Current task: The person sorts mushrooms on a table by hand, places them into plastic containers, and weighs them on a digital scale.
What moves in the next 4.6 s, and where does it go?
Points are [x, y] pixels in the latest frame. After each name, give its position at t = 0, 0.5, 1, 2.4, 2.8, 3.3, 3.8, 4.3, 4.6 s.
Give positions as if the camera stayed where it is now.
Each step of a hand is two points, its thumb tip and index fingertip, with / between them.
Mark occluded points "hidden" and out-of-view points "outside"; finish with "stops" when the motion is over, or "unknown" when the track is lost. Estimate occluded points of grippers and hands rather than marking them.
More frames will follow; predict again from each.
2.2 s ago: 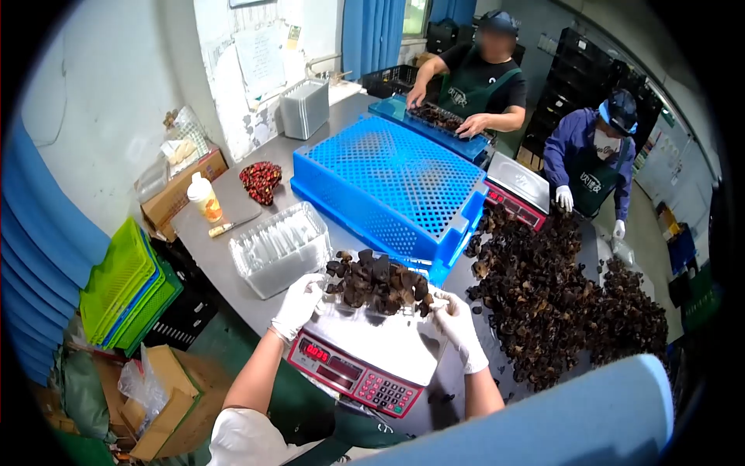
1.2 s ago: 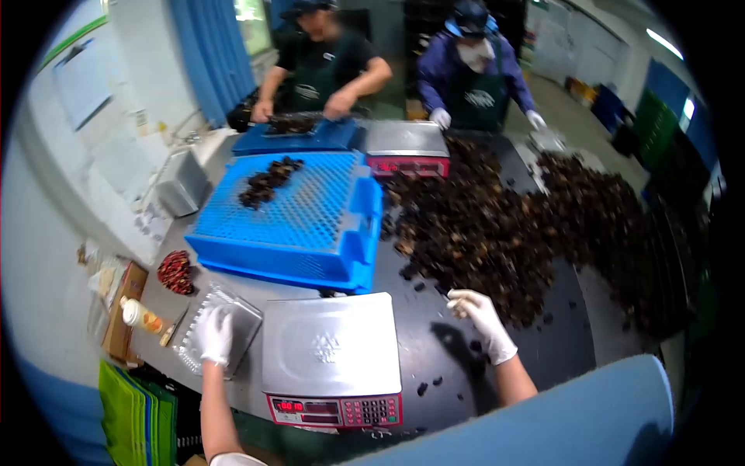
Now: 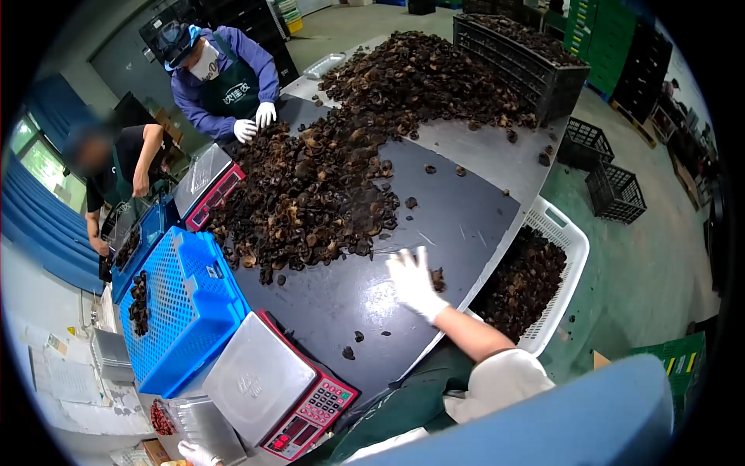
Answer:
clear plastic tray: [200, 429] [219, 416] [253, 391] [245, 393] stops
heap of dark mushrooms: [305, 198] [305, 198] [305, 198] [305, 198] [306, 207] [322, 222] [351, 262] [338, 248] [333, 240]
left hand: [192, 434]/[186, 433] [221, 404]/[207, 398] [323, 392]/[309, 375] [273, 282]/[258, 287] [232, 241]/[224, 242] [259, 220]/[263, 216] [281, 247]/[284, 243] [272, 267]/[259, 258] [389, 315]/[371, 296]
right hand: [395, 279]/[393, 261] [378, 334]/[375, 325] [488, 269]/[489, 260] [384, 165]/[386, 153] [349, 122]/[347, 117] [317, 154]/[310, 155] [315, 195]/[303, 195] [335, 173]/[326, 162] [414, 291]/[394, 277]

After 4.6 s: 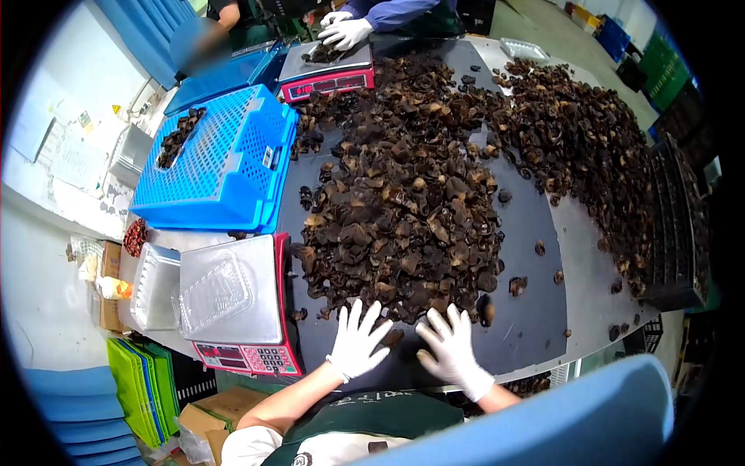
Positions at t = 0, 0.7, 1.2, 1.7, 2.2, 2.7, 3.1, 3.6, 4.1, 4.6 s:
left hand: [385, 350]/[388, 322] [231, 337]/[211, 315] [236, 338]/[231, 327] [369, 338]/[372, 330] [398, 303]/[403, 285] [370, 358]/[371, 343] [429, 412]/[447, 391] [359, 377]/[366, 359] [341, 369]/[335, 351] [333, 370]/[329, 353]
right hand: [423, 354]/[421, 329] [379, 271]/[381, 256] [525, 383]/[535, 372] [446, 391]/[452, 380] [416, 331]/[419, 320] [514, 388]/[521, 378] [438, 396]/[444, 384] [381, 377]/[382, 357] [362, 297]/[368, 288] [403, 338]/[409, 324]

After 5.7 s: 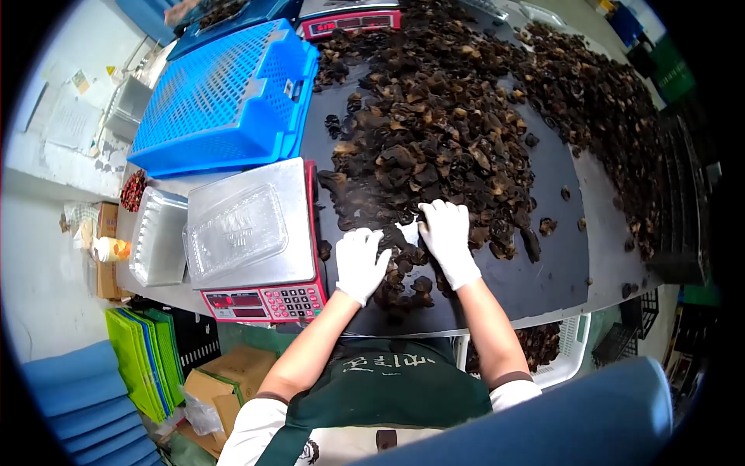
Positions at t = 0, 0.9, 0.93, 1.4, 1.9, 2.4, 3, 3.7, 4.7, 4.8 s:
left hand: [385, 253]/[381, 240] [439, 292]/[442, 287] [423, 279]/[425, 274] [372, 275]/[372, 265] [388, 291]/[379, 262] [416, 271]/[417, 252] [461, 318]/[472, 286] [398, 314]/[380, 275] [369, 311]/[359, 283] [376, 319]/[361, 288]
right hand: [424, 221]/[424, 209] [576, 341]/[568, 328] [546, 323]/[541, 312] [431, 299]/[436, 280] [390, 293]/[388, 270] [508, 309]/[516, 292] [553, 301]/[559, 284] [405, 290]/[401, 262] [454, 311]/[471, 280] [452, 316]/[469, 284]

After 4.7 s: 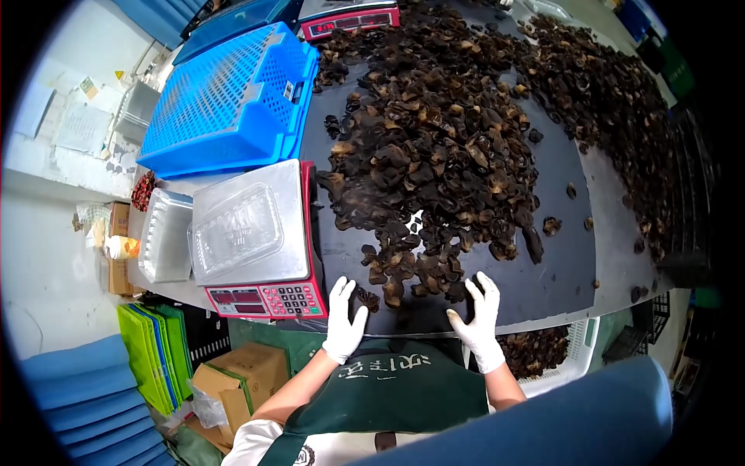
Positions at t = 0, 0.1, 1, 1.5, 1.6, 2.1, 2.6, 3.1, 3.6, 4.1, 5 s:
handful of dark mushrooms: [413, 274] [413, 274] [407, 292] [398, 293] [396, 288] [223, 233] [232, 234] [238, 232] stops
left hand: [364, 310]/[353, 282] [371, 318]/[356, 287] [399, 328]/[393, 285] [412, 316]/[400, 269] [410, 308]/[394, 266] [232, 246]/[214, 215] [224, 267]/[206, 221] [226, 270]/[201, 222] [378, 279]/[372, 240] [378, 291]/[381, 274] [358, 284]/[358, 278]
right hand: [450, 313]/[467, 282] [448, 318]/[465, 286] [423, 326]/[420, 292] [401, 305]/[395, 274] [395, 294]/[392, 268] [225, 245]/[205, 214] [234, 253]/[224, 209] [381, 271]/[386, 242] [402, 279]/[411, 246] [416, 328]/[413, 305] [397, 239]/[401, 232]

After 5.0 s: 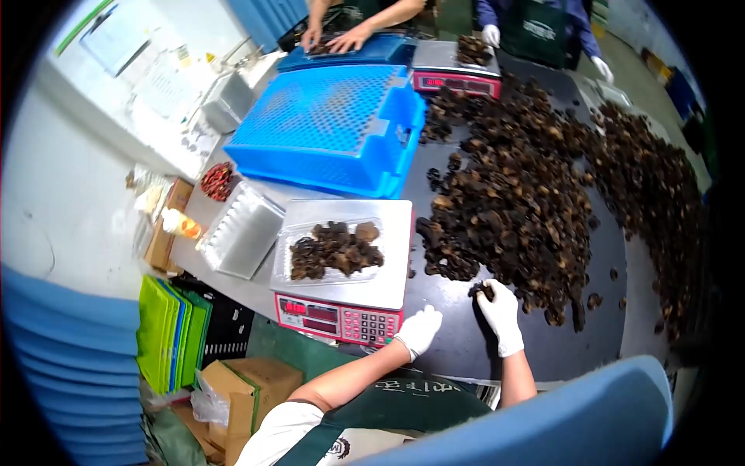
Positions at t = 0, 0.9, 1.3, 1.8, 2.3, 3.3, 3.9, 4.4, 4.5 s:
clear plastic tray: [334, 252] [311, 248] [300, 249] [300, 249] [300, 249] [328, 253] [319, 158] [298, 90] [298, 90]
handful of dark mushrooms: [334, 250] [301, 247] [286, 248] [286, 248] [286, 248] [322, 251] [317, 155] [298, 89] [298, 89]
left hand: [433, 324]/[434, 320] [274, 241]/[277, 222] [255, 253]/[258, 239] [271, 268]/[271, 253] [263, 268]/[261, 253] [277, 267]/[278, 255] [264, 187]/[262, 178] [246, 193]/[246, 187] [239, 213]/[238, 210]
right hand: [478, 292]/[482, 286] [321, 249]/[319, 215] [394, 251]/[398, 238] [315, 231]/[311, 219] [400, 237]/[397, 222] [386, 263]/[390, 251] [347, 147]/[349, 148] [428, 196]/[421, 190] [455, 212]/[448, 205]

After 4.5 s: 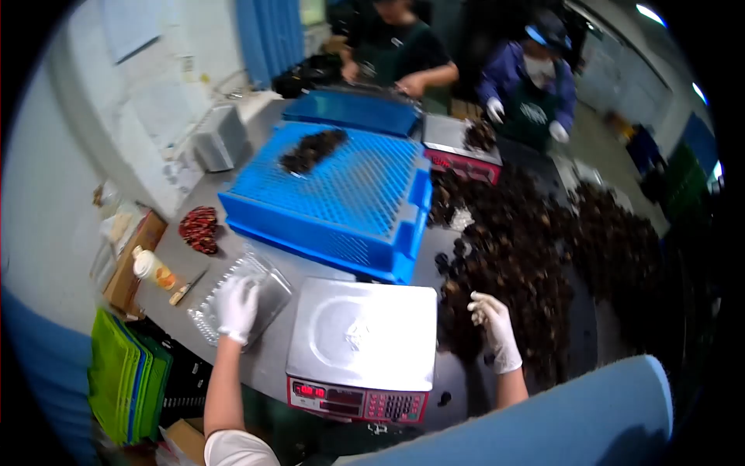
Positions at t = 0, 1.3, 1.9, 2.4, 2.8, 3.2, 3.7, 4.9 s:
clear plastic tray: [237, 299] [354, 343] [354, 341] [354, 341] [354, 341] [354, 341] [354, 341] [341, 347]
handful of dark mushrooms: hidden hidden [488, 386] [488, 390] [493, 379] [483, 393] [486, 391] [342, 345]
left hand: [255, 288]/[251, 282] [343, 382]/[346, 370] [480, 397]/[490, 376] [466, 328]/[450, 312] [489, 388]/[495, 379] [465, 422]/[453, 382] [493, 403]/[501, 373] [327, 369]/[315, 326]
right hand: [480, 302]/[472, 296] [459, 375]/[462, 362] [487, 412]/[494, 391] [498, 424]/[521, 396] [491, 402]/[510, 368] [483, 433]/[509, 396] [482, 405]/[500, 374] [380, 368]/[366, 320]

